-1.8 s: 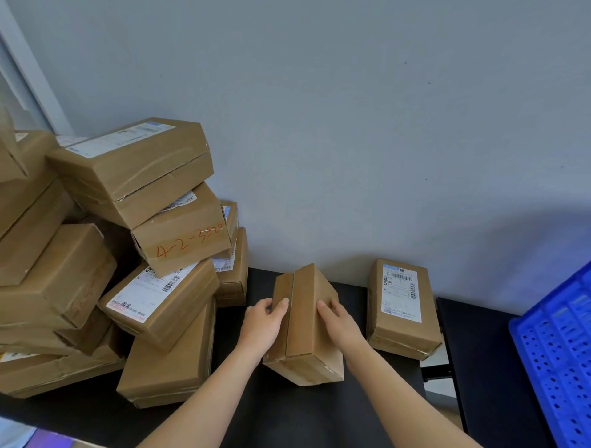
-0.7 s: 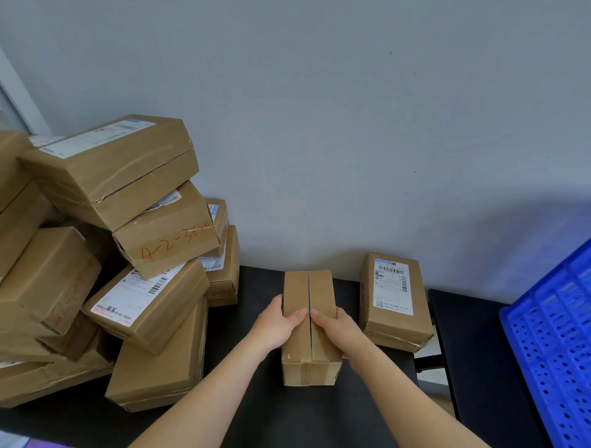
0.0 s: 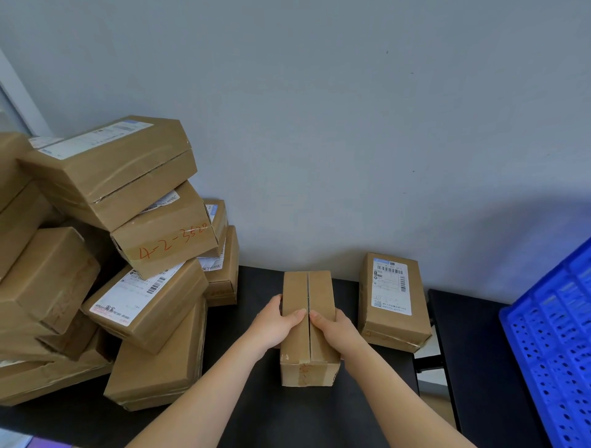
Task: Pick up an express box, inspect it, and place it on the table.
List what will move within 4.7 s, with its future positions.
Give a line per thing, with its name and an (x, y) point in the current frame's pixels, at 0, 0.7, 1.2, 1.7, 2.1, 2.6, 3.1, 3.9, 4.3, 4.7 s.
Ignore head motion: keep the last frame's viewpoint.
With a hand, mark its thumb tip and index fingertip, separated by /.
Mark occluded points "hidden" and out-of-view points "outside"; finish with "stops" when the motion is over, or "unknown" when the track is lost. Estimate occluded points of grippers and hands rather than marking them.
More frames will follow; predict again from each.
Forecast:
cardboard box with yellow-marked shipping label: (309, 328) (307, 309) (311, 301) (311, 299) (310, 299) (310, 299) (309, 299) (279, 296) (288, 300) (292, 302)
left hand: (305, 306)/(287, 290) (284, 258)/(282, 266) (294, 264)/(283, 275) (309, 273)/(287, 268) (308, 275)/(287, 268) (307, 275)/(288, 270) (305, 276)/(288, 270) (274, 275)/(237, 258) (257, 281)/(251, 281) (269, 285)/(245, 274)
right hand: (308, 309)/(324, 306) (328, 268)/(327, 277) (334, 263)/(339, 269) (319, 278)/(331, 271) (318, 277)/(328, 270) (318, 275)/(327, 271) (317, 278)/(327, 273) (303, 302)/(319, 302) (333, 283)/(322, 301) (323, 285)/(328, 295)

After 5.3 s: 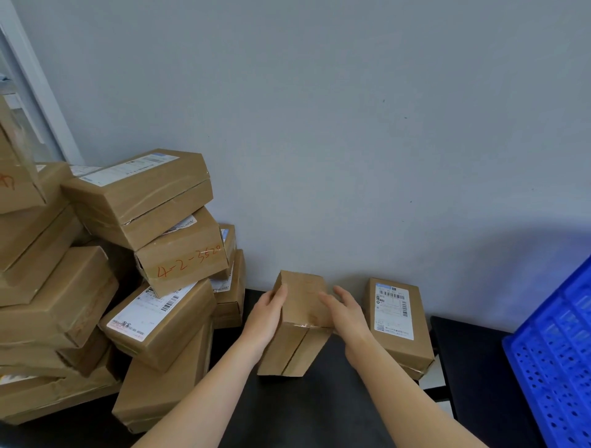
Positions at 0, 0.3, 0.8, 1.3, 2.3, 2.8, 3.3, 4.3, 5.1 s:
cardboard box with yellow-marked shipping label: (298, 323) (294, 325) (291, 320) (291, 323) (276, 316) (260, 294) (235, 321) (369, 409) (364, 369)
left hand: (285, 281)/(281, 284) (292, 293)/(278, 288) (289, 295)/(276, 286) (288, 298)/(264, 273) (266, 295)/(263, 314) (275, 321)/(256, 307) (288, 330)/(274, 334) (395, 432)/(370, 400) (371, 375)/(363, 359)
right hand: (319, 291)/(333, 283) (308, 306)/(317, 296) (305, 306)/(312, 306) (298, 311)/(304, 337) (304, 313)/(305, 302) (310, 315)/(320, 303) (332, 330)/(342, 327) (443, 422)/(445, 420) (442, 387)/(446, 378)

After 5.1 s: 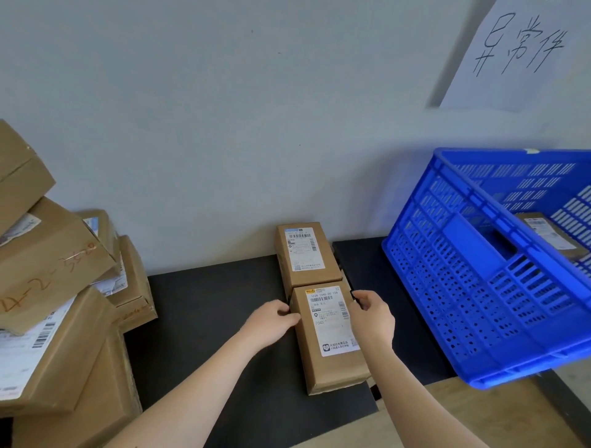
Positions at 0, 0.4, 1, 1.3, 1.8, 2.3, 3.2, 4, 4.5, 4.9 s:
cardboard box with blue-marked shipping label: (19, 174) (19, 174) (19, 174) (19, 174) outside outside (41, 138) (202, 244) (222, 330) (222, 339)
left hand: (300, 311)/(289, 300) (254, 272)/(253, 261) (123, 222)/(128, 205) outside outside outside outside (175, 235)/(147, 208) (206, 324)/(175, 301) (212, 328)/(180, 311)
right hand: (353, 298)/(354, 289) (300, 268)/(291, 257) (168, 226)/(151, 219) (64, 201)/(52, 188) outside outside (19, 115)/(61, 64) (208, 237)/(224, 204) (228, 322)/(244, 294) (230, 328)/(245, 300)

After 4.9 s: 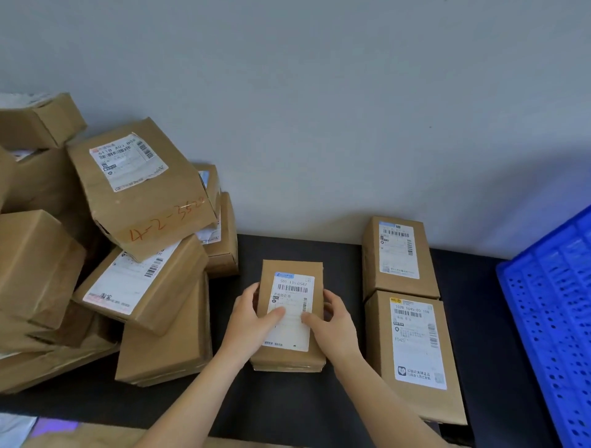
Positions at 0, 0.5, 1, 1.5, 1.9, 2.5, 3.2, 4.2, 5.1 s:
cardboard box with blue-marked shipping label: (290, 315) (291, 313) (292, 315) (292, 315) (294, 309) (289, 296) (293, 297) (301, 298) (302, 300)
left hand: (285, 305)/(259, 278) (286, 303)/(265, 281) (286, 304)/(268, 286) (286, 305)/(266, 287) (263, 281)/(267, 281) (265, 271)/(257, 262) (287, 278)/(273, 249) (300, 281)/(278, 253) (297, 282)/(279, 254)
right hand: (302, 311)/(322, 287) (292, 305)/(325, 291) (291, 307)/(317, 291) (292, 308)/(317, 293) (292, 307)/(310, 295) (304, 280)/(322, 264) (295, 275)/(310, 273) (301, 279)/(317, 276) (299, 282)/(319, 278)

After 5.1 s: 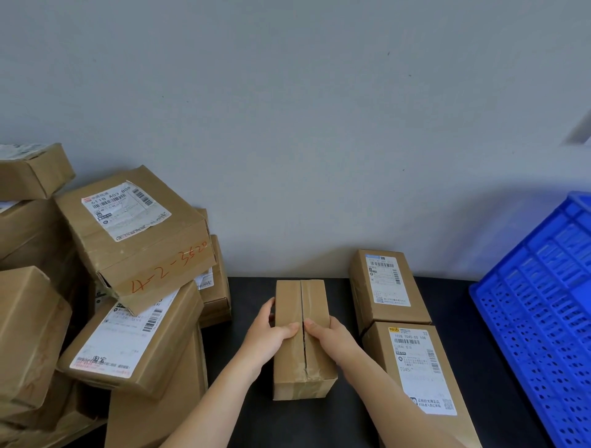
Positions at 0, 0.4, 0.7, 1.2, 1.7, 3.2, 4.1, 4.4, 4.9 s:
cardboard box with blue-marked shipping label: (304, 339) (302, 339) (301, 340) (303, 338) (296, 330) (297, 333) stops
left hand: (301, 320)/(276, 294) (269, 310)/(267, 298) (266, 314)/(267, 300) (269, 313)/(265, 299) (282, 310)/(262, 307) (293, 321)/(270, 306) (262, 300)/(246, 303) (251, 307)/(240, 307) (254, 316)/(242, 310)
right hand: (301, 320)/(317, 314) (307, 315)/(312, 279) (279, 313)/(313, 282) (281, 323)/(318, 282) (294, 307)/(318, 281) (301, 317)/(324, 297) (298, 309)/(322, 285) (259, 323)/(300, 284) (266, 329)/(304, 284)

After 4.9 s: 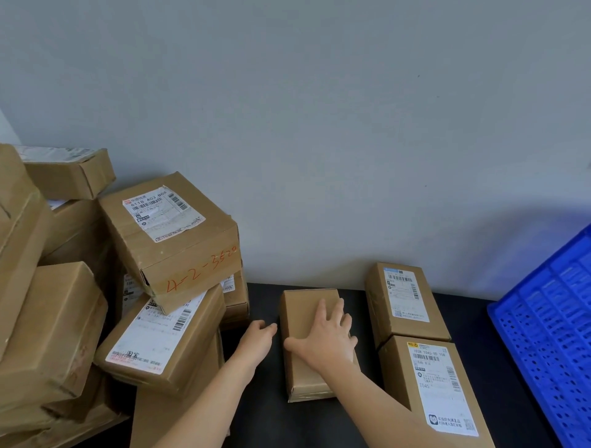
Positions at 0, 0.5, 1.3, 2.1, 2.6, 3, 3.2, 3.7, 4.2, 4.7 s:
cardboard box with blue-marked shipping label: (314, 345) (314, 339) (326, 335) (328, 335) (327, 336) (329, 333) (329, 328) (336, 324) (329, 310) (324, 307)
left hand: (274, 323)/(261, 316) (278, 322)/(264, 317) (323, 318)/(301, 305) (325, 319)/(306, 305) (324, 321)/(305, 306) (328, 320)/(306, 304) (329, 321)/(304, 302) (316, 305)/(322, 305) (314, 282)/(301, 289) (323, 284)/(299, 284)
right hand: (287, 336)/(324, 294) (294, 332)/(327, 292) (324, 321)/(341, 307) (328, 325)/(340, 312) (327, 327)/(337, 314) (329, 327)/(335, 312) (330, 317)/(336, 306) (345, 289)/(343, 286) (348, 286)/(347, 284) (331, 286)/(337, 282)

